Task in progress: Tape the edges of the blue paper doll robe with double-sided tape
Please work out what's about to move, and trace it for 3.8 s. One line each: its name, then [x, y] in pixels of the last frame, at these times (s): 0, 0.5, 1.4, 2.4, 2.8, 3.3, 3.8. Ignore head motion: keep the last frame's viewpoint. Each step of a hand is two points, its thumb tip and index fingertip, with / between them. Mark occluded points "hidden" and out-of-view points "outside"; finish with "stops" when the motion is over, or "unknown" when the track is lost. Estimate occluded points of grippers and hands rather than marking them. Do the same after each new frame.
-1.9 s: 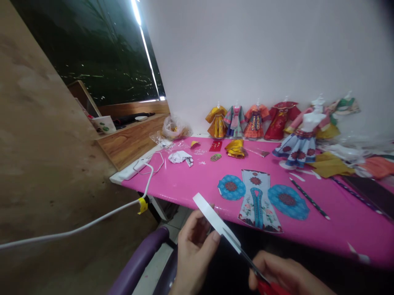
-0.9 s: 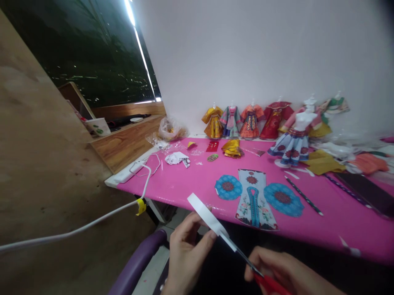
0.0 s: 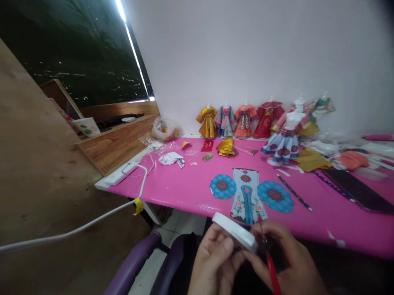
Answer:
white double-sided tape roll: [234, 232] [247, 254] [214, 225] [217, 225] [217, 224] [216, 223] [198, 206]
red-handled scissors: [269, 258] [280, 251] [269, 263] [271, 265] [271, 264] [271, 262] [272, 251]
left hand: [234, 243]/[233, 228] [233, 246]/[230, 264] [214, 237]/[212, 252] [217, 237]/[216, 250] [218, 236]/[217, 248] [218, 235]/[216, 247] [197, 210]/[197, 218]
right hand: [252, 245]/[255, 232] [260, 250]/[261, 233] [265, 278]/[252, 242] [263, 277]/[248, 246] [266, 277]/[247, 246] [266, 275]/[250, 240] [277, 262]/[258, 232]

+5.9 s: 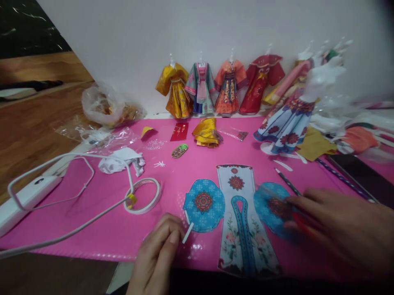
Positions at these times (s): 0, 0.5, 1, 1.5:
red-handled scissors: [295, 216] [293, 208] [289, 197] [289, 197]
short white strip of tape: [188, 233] [193, 251] [222, 265] [222, 252]
left hand: [178, 233]/[182, 243] [187, 259]/[183, 263] [214, 277]/[209, 272] [211, 269]/[212, 264]

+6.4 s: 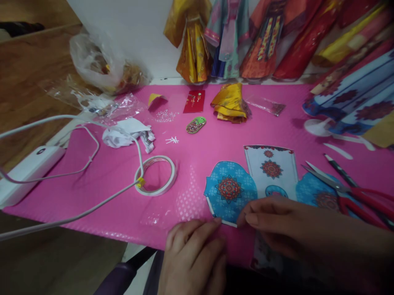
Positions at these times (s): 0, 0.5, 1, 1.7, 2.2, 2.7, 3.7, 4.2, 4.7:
short white strip of tape: [228, 223] [229, 223] [230, 223] [225, 220] [231, 215] [241, 250] [251, 260] [224, 218] [227, 220]
left hand: [212, 244]/[226, 242] [220, 246]/[230, 246] [221, 245]/[233, 244] [213, 239]/[225, 232] [215, 241]/[226, 236] [222, 236]/[234, 246] [240, 241]/[248, 263] [219, 219]/[223, 228] [217, 223]/[225, 226]

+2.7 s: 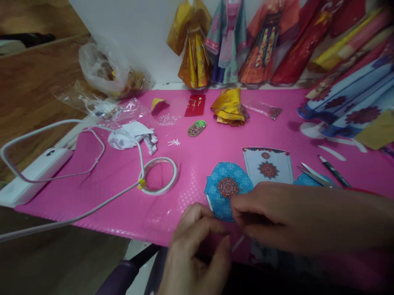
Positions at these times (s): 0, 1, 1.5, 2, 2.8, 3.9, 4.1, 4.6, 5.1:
short white strip of tape: [238, 243] [247, 252] [222, 213] [225, 216] stops
left hand: [221, 231]/[232, 240] [237, 235]/[244, 254] [218, 213]/[221, 223] [216, 219]/[223, 221] [213, 239]/[225, 228] [214, 239]/[224, 228] stops
right hand: [248, 227]/[253, 239] [251, 227]/[259, 241] [237, 215]/[246, 226] [233, 214]/[241, 225] [242, 209]/[242, 222] [239, 210]/[238, 222] stops

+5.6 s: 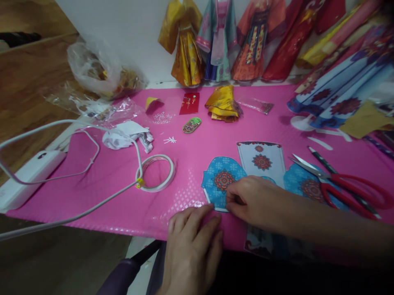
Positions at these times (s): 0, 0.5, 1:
left hand: [214, 227]/[222, 218] [216, 224]/[223, 209] [217, 224]/[223, 211]

